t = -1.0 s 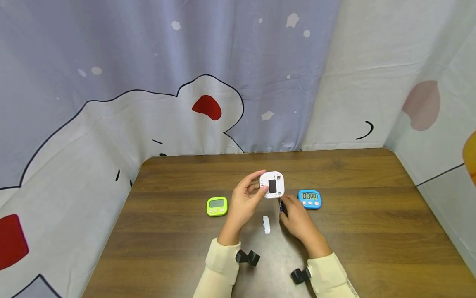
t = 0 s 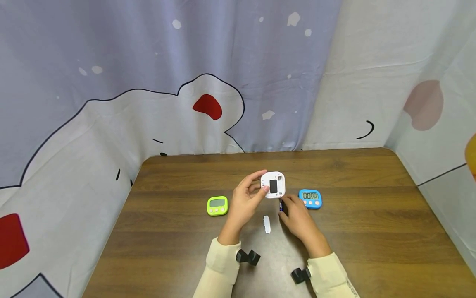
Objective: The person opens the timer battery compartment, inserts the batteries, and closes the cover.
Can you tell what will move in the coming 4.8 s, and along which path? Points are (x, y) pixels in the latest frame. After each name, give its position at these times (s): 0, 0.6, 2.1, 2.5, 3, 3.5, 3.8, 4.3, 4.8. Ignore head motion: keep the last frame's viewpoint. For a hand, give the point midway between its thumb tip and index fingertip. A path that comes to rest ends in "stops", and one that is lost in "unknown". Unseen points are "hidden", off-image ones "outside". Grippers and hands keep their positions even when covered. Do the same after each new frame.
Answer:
small dark blue battery: (281, 205) (281, 208) (286, 193) (284, 192) stops
right hand: (278, 204) (277, 206) (282, 192) stops

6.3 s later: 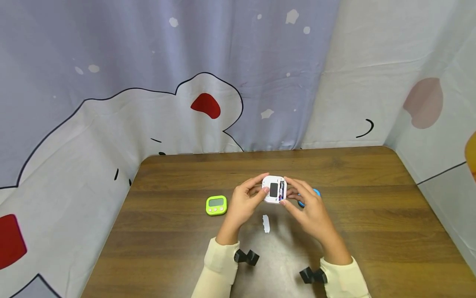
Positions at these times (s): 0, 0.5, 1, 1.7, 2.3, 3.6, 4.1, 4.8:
white timer: (274, 189) (279, 191) (278, 192) (274, 190) (271, 188) (267, 184) stops
small dark blue battery: (282, 191) (287, 192) (285, 193) (281, 190) (278, 189) (274, 184) stops
left hand: (266, 182) (270, 184) (271, 184) (267, 182) (263, 180) (257, 176) stops
right hand: (280, 190) (283, 187) (283, 188) (280, 187) (275, 190) (265, 219) stops

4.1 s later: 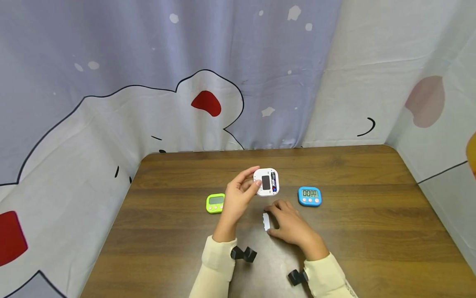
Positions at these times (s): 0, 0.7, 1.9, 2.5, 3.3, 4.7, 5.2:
white timer: (266, 182) (266, 182) (268, 183) (267, 182) (267, 183) (273, 187) (274, 188)
small dark blue battery: (274, 182) (274, 182) (275, 184) (274, 183) (274, 183) (280, 189) (281, 190)
white battery cover: (266, 221) (266, 221) (269, 220) (268, 216) (276, 203) (287, 189) (287, 189)
left hand: (257, 174) (257, 175) (258, 176) (258, 175) (258, 175) (266, 179) (267, 180)
right hand: (264, 219) (263, 220) (266, 220) (265, 214) (273, 196) (286, 184) (285, 184)

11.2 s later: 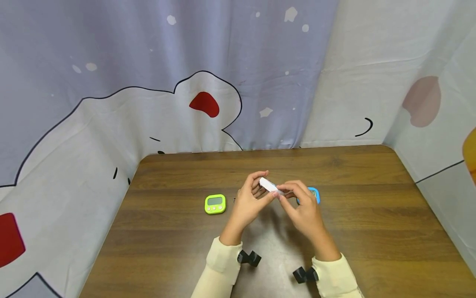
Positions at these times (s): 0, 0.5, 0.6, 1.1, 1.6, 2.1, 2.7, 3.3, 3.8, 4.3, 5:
white timer: (270, 186) (272, 186) (273, 186) (273, 187) (273, 189) (272, 191) (272, 197) (268, 199) (269, 201) (266, 204) (263, 204)
left hand: (268, 182) (270, 183) (269, 183) (268, 183) (265, 187) (263, 191) (263, 195) (255, 194) (231, 194) (218, 200) (216, 202)
right hand: (274, 191) (276, 190) (277, 187) (275, 189) (273, 189) (272, 191) (272, 196) (268, 197) (268, 198) (266, 198) (264, 198)

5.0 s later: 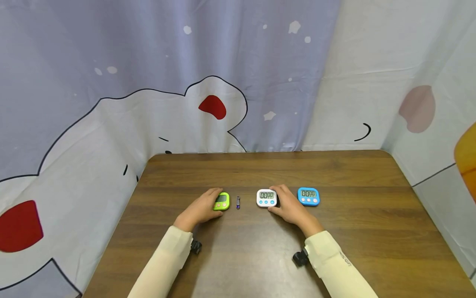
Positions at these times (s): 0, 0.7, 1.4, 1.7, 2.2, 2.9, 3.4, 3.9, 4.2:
green timer: (221, 201) (221, 201) (226, 193) (235, 194) (248, 184) (256, 177) (262, 176) (270, 178) (271, 178)
left hand: (221, 199) (223, 199) (228, 190) (238, 190) (246, 184) (248, 179) (258, 178) (263, 181) (261, 181)
right hand: (266, 197) (267, 197) (267, 197) (267, 195) (266, 187) (263, 185) (268, 180) (272, 179) (274, 179)

